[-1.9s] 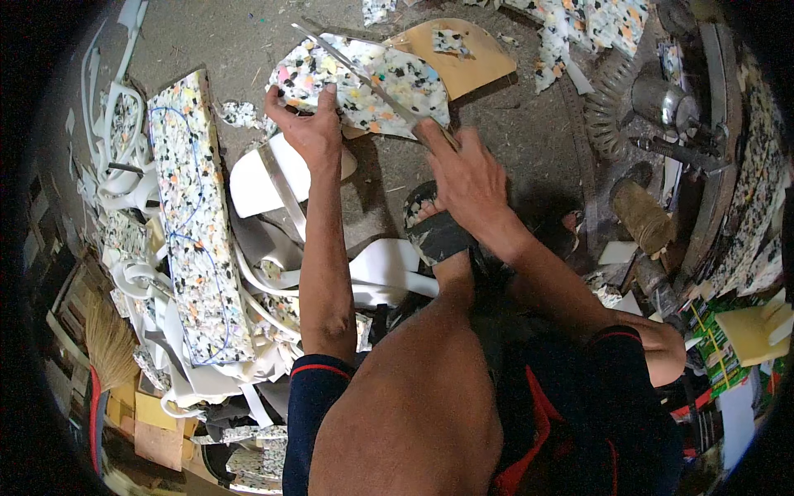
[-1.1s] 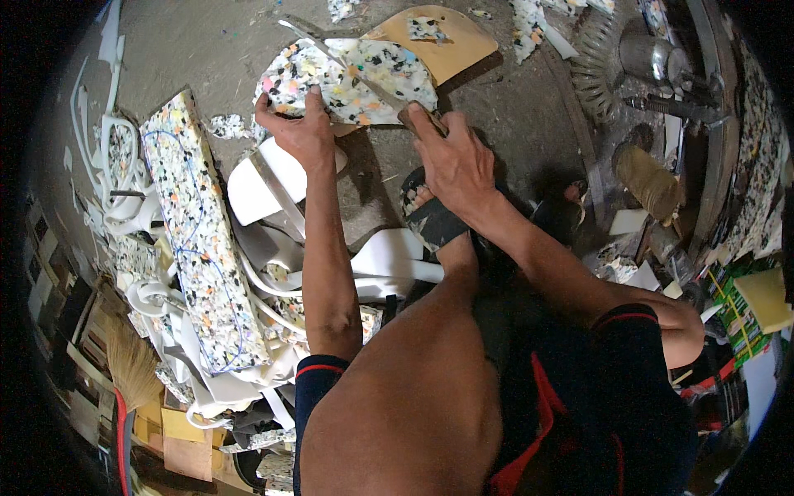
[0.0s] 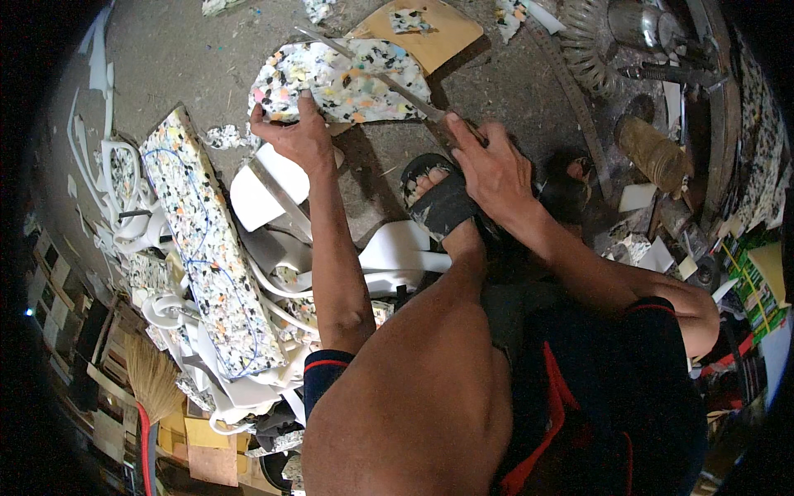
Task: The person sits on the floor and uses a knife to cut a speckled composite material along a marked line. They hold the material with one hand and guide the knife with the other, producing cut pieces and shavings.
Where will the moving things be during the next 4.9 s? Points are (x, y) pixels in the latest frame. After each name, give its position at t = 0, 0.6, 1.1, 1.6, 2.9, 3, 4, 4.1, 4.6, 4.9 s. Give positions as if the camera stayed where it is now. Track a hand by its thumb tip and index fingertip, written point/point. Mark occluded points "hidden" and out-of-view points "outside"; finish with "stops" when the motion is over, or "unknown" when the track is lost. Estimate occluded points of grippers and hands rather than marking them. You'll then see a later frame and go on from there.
long knife with wooden handle: (403, 92) (399, 92) (415, 101) (429, 104) (448, 116) (448, 116) (457, 76) (466, 80) (424, 3) (372, 27)
rounded speckled foam piece: (341, 82) (343, 81) (342, 80) (341, 81) (347, 86) (346, 87) (347, 84) (348, 83) (340, 81) (331, 97)
left hand: (305, 93)/(262, 104) (358, 82)/(326, 52) (363, 87)/(346, 50) (363, 84)/(343, 50) (361, 85)/(344, 51) (358, 86)/(343, 50) (361, 84)/(352, 53) (361, 84)/(352, 54) (251, 161)/(242, 169) (333, 112)/(321, 124)
right hand: (459, 157)/(452, 116) (457, 152)/(444, 114) (472, 164)/(464, 125) (480, 163)/(475, 126) (489, 168)/(484, 135) (486, 165)/(481, 132) (508, 139)/(503, 101) (519, 142)/(515, 105) (439, 57)/(443, 17) (406, 90)/(408, 53)

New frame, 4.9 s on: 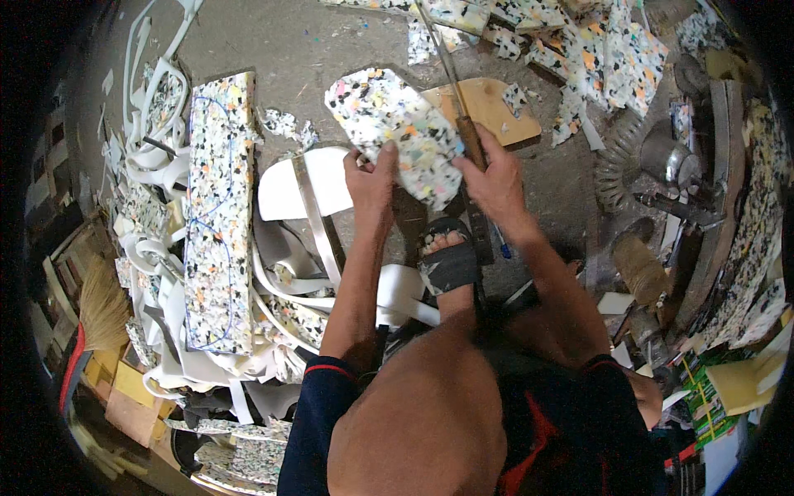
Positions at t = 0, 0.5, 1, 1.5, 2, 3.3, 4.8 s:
long knife with wooden handle: (455, 89) (444, 106) (434, 113) (452, 132) (438, 136) (418, 132) (424, 120)
rounded speckled foam piece: (396, 134) (368, 123) (345, 120) (383, 104) stops
left hand: (390, 147)/(370, 151) (335, 119)/(340, 118) (312, 126)/(340, 115) (359, 114)/(339, 99) (364, 118)/(348, 109) stops
right hand: (460, 156)/(474, 124) (465, 186)/(465, 138) (478, 216)/(473, 153) (477, 204)/(479, 167) (463, 196)/(463, 166) (458, 194)/(452, 161) (457, 189)/(455, 156)

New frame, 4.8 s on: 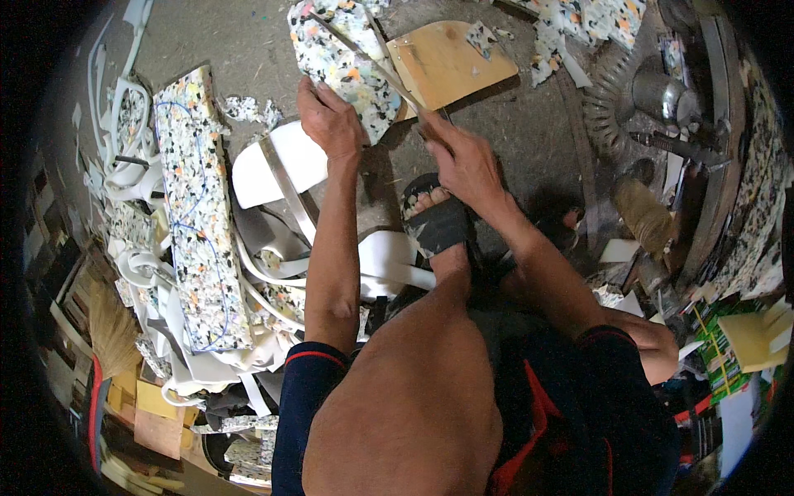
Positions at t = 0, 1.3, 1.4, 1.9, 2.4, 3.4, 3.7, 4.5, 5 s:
long knife with wooden handle: (387, 77) (391, 102) (376, 84) (375, 86) (377, 94) (378, 99) (391, 114) (414, 141) (426, 147)
rounded speckled foam piece: (345, 64) (345, 68) (349, 65) (347, 65) (351, 67) (349, 72) (349, 77) stops
small speckled foam shaving: hidden hidden hidden hidden hidden (358, 102) (358, 108) (359, 114) (359, 121)
left hand: (322, 85)/(307, 78) (322, 84)/(307, 76) (323, 83)/(310, 77) (321, 84)/(309, 75) (321, 86)/(310, 77) (348, 119)/(333, 108) (348, 119)/(334, 108) (351, 115)/(337, 110) (348, 120)/(338, 119)
right hand: (433, 144)/(427, 109) (437, 165)/(428, 133) (421, 150)/(414, 115) (428, 155)/(417, 122) (426, 158)/(415, 125) (425, 159)/(415, 124) (434, 167)/(423, 133) (455, 189)/(445, 160) (474, 200)/(464, 170)

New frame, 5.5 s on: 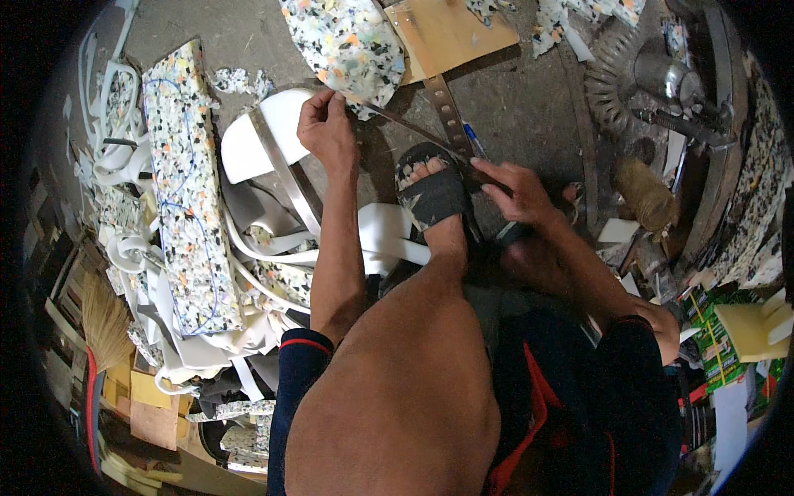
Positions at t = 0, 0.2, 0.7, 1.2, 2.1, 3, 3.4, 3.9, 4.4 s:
long knife with wooden handle: (428, 135) (479, 98) (510, 57) (413, 78) (408, 73) (416, 72) (405, 57) (421, 70) (438, 78)
rounded speckled foam piece: (344, 43) (343, 31) (343, 31) (370, 43) (399, 63) (400, 64) (395, 63) (399, 70) (399, 71)
small speckled foam shaving: (350, 100) (340, 103) (476, 113) hidden hidden hidden hidden hidden hidden
left hand: (336, 94)/(332, 93) (339, 96)/(316, 91) (383, 74)/(346, 59) (354, 57)/(312, 72) (372, 69)/(322, 75) (368, 69)/(320, 73) (367, 70)/(317, 72) (361, 76)/(312, 81) (361, 78)/(314, 81)
right hand: (491, 187)/(476, 155) (513, 168)/(516, 130) (514, 133)/(525, 103) (467, 144)/(453, 106) (468, 124)/(448, 91) (481, 134)/(461, 97) (467, 116)/(445, 79) (486, 136)/(465, 95) (502, 143)/(481, 103)

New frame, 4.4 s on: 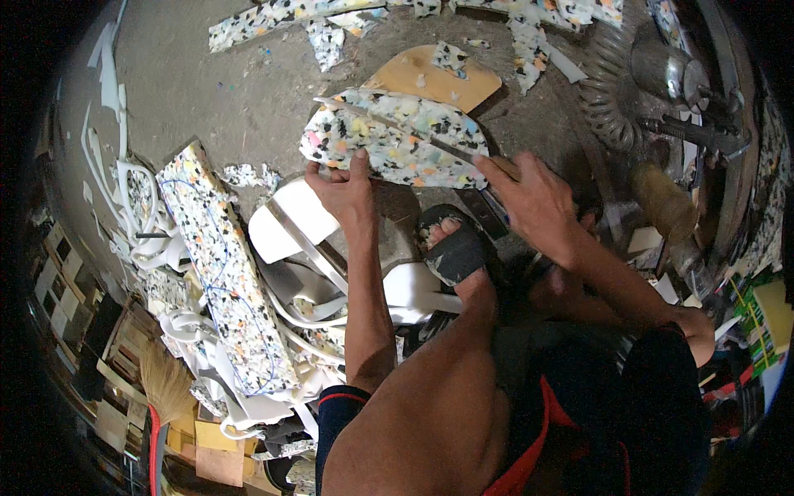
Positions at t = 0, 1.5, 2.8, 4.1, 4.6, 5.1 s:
long knife with wooden handle: (432, 141) (433, 131) (459, 130) (559, 97) stops
rounded speckled foam piece: (395, 138) (397, 138) (402, 138) (374, 175) outside outside
left hand: (360, 153)/(319, 160) (373, 147)/(354, 104) (379, 148)/(389, 94) (328, 221)/(365, 171) outside/(295, 468) outside
right hand: (507, 194)/(479, 159) (506, 189)/(479, 154) (522, 184)/(499, 150) (455, 219)/(443, 190) outside outside

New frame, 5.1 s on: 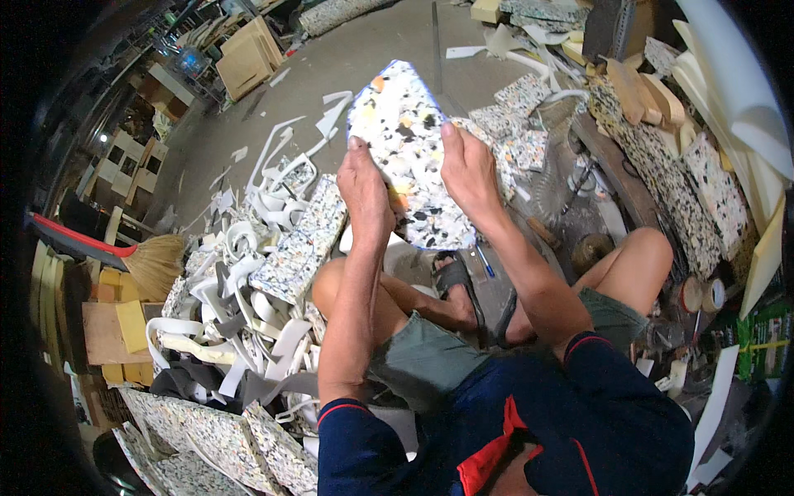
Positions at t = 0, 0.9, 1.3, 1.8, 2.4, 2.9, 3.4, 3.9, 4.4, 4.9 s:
rounded speckled foam piece: (409, 155) (455, 217) (466, 213) (473, 215) (474, 240) (457, 232) (458, 255) (495, 248) (509, 220) (494, 214)
left hand: (358, 137)/(379, 135) (412, 214)/(418, 205) (423, 215)/(432, 207) (451, 221)/(446, 207) (430, 204)/(437, 223) (408, 220)/(423, 224) (415, 232)/(434, 233) (465, 308)/(460, 303) (485, 286)/(478, 287) (498, 266)/(479, 241)
right hand: (449, 123)/(448, 144) (486, 186)/(474, 194) (497, 194)/(481, 196) (494, 203)/(476, 197) (495, 179)/(481, 201) (486, 192)/(481, 216) (476, 226)/(464, 244) (503, 225)/(494, 238) (511, 208)/(491, 217) (505, 201)/(479, 212)

